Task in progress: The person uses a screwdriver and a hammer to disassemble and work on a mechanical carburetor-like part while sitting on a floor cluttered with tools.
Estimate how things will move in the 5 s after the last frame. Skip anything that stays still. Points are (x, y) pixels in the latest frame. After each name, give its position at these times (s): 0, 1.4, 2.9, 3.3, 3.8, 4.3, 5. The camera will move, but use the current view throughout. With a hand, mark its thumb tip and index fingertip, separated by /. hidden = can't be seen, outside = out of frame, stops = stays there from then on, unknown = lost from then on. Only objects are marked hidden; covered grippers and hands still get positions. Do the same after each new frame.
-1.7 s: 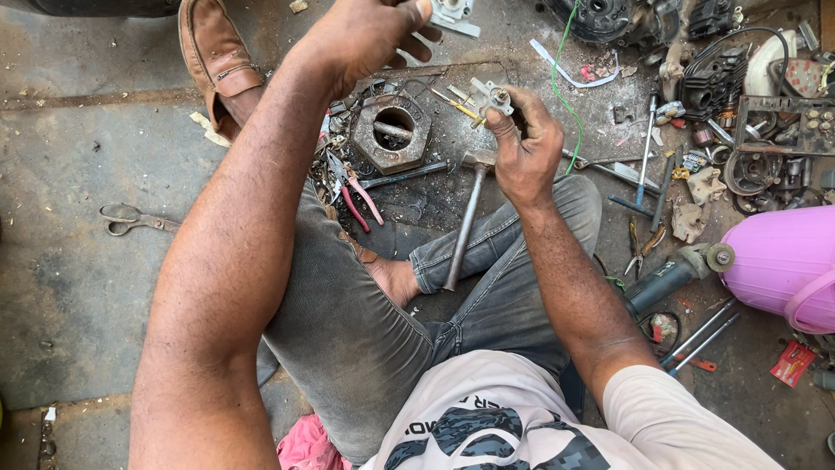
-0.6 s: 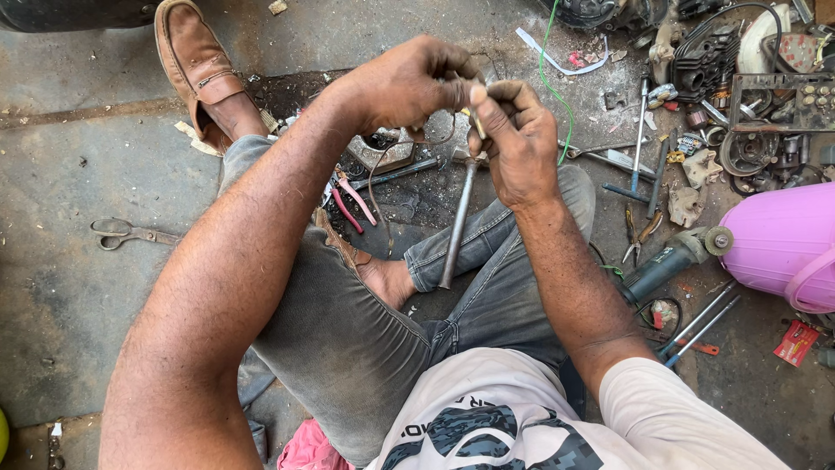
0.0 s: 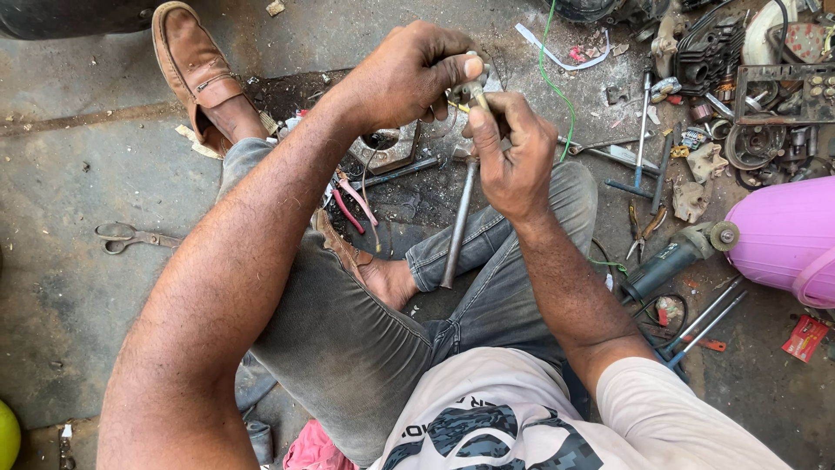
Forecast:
small grey metal carburetor-like valve: (472, 89) (482, 80) (508, 76) (510, 83) (500, 92) (494, 94) (487, 82)
short steel punch rod: hidden (437, 68) (452, 85) (456, 86) hidden hidden (433, 78)
left hand: (482, 66)/(473, 76) (488, 107)/(501, 68) (502, 109)/(509, 45) (501, 110)/(516, 48) (486, 111)/(508, 58) (475, 101)/(498, 63) (474, 101)/(494, 54)
right hand: (475, 112)/(475, 107) (487, 127)/(507, 86) (503, 128)/(539, 96) (514, 104)/(533, 79) (505, 106)/(521, 89) (507, 112)/(521, 99) (507, 93)/(511, 70)

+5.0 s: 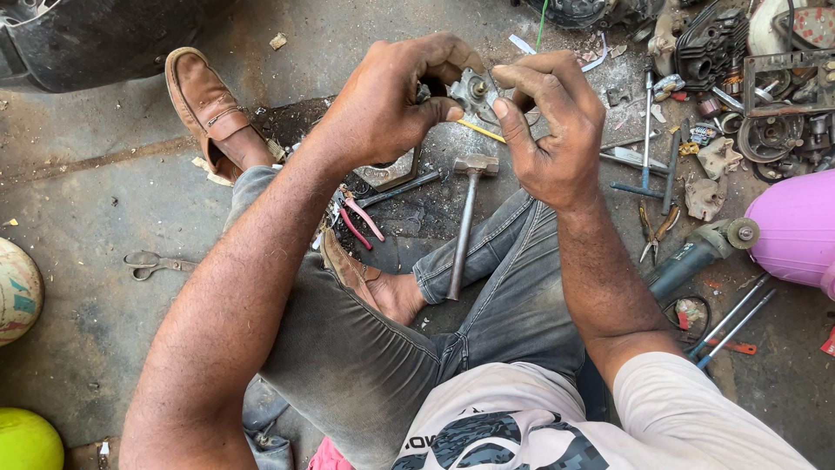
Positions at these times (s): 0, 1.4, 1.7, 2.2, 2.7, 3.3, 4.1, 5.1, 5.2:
small grey metal carburetor-like valve: (475, 91) (477, 90) (477, 91) (475, 101) (504, 78) (505, 77) (472, 111) (463, 97) (453, 86)
thin bent wire: hidden (495, 175) (482, 165) (471, 154) (462, 172) (468, 167) (467, 149) (466, 149) (454, 133)
short steel punch rod: (421, 91) (420, 89) (417, 95) (417, 95) (418, 94) (411, 86) (420, 110) (414, 98) (406, 88)
left hand: (464, 111)/(480, 64) (471, 102)/(473, 56) (467, 122)/(483, 56) (459, 117)/(488, 58) (461, 115)/(476, 79) (457, 103)/(470, 78) (462, 144)/(498, 72) (467, 128)/(472, 72) (462, 114)/(465, 60)
right hand: (496, 101)/(497, 78) (507, 112)/(481, 114) (504, 113)/(485, 113) (502, 123)/(479, 117) (528, 103)/(495, 108) (526, 108)/(491, 109) (469, 155)/(478, 128) (486, 132)/(450, 121) (476, 142)/(448, 120)

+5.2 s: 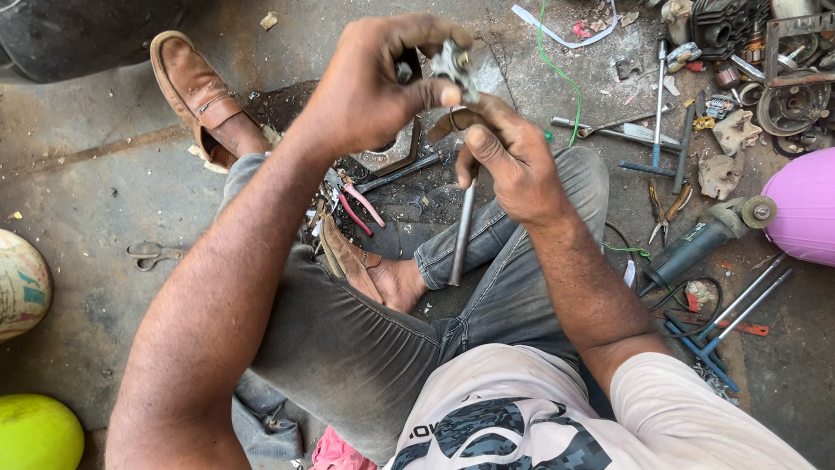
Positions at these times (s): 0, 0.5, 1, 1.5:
small grey metal carburetor-like valve: (453, 68) (430, 65) (450, 71) (469, 88)
thin bent wire: (455, 119) (454, 116) (496, 174) (472, 156)
left hand: (463, 98)/(465, 39) (455, 82)/(445, 57) (466, 81)/(467, 63) (461, 75)/(488, 83)
right hand: (478, 127)/(449, 105) (486, 121)/(466, 114) (477, 119)/(462, 101) (494, 135)/(476, 120)

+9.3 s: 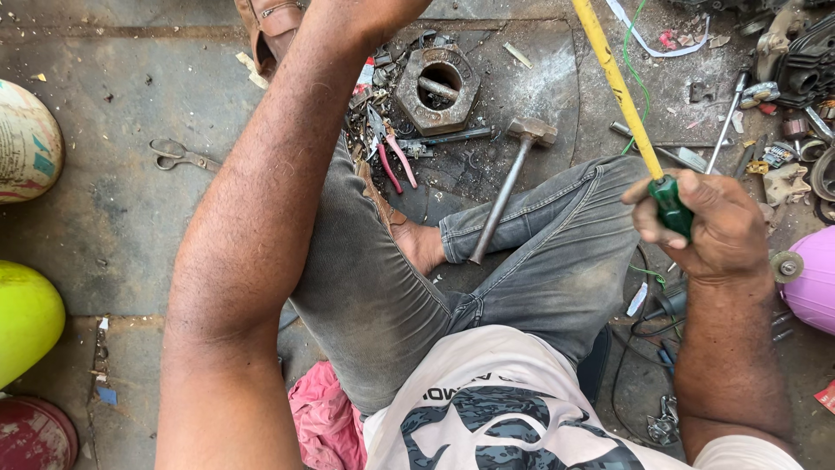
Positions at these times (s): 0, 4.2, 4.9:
small grey metal carburetor-like valve: hidden (506, 22) (566, 46)
yellow screwdriver with green handle: (629, 111) (470, 152) (470, 152)
right hand: (703, 174)/(647, 189) (573, 126)/(592, 96) (579, 71)/(576, 78)

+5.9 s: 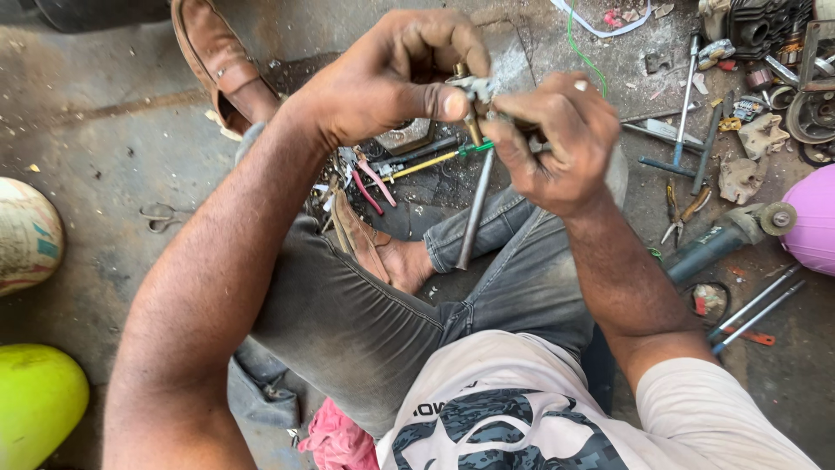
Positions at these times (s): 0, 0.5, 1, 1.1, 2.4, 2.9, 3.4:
small grey metal carburetor-like valve: (474, 91) (474, 96) (482, 86) (479, 79) (393, 76) (403, 80) hidden
thin bent wire: hidden hidden (505, 101) (504, 99) (334, 219) (407, 109) (412, 117)
left hand: (468, 108)/(476, 88) (474, 125)/(478, 101) (475, 111)/(490, 61) (479, 103)/(487, 57) (398, 87)/(400, 67) (403, 87)/(402, 72) (400, 77)/(396, 77)
right hand: (489, 133)/(506, 114) (475, 149)/(506, 134) (514, 115)/(517, 121) (511, 107)/(511, 123) (442, 165)/(440, 140) (452, 159)/(454, 143) (451, 168)/(454, 153)

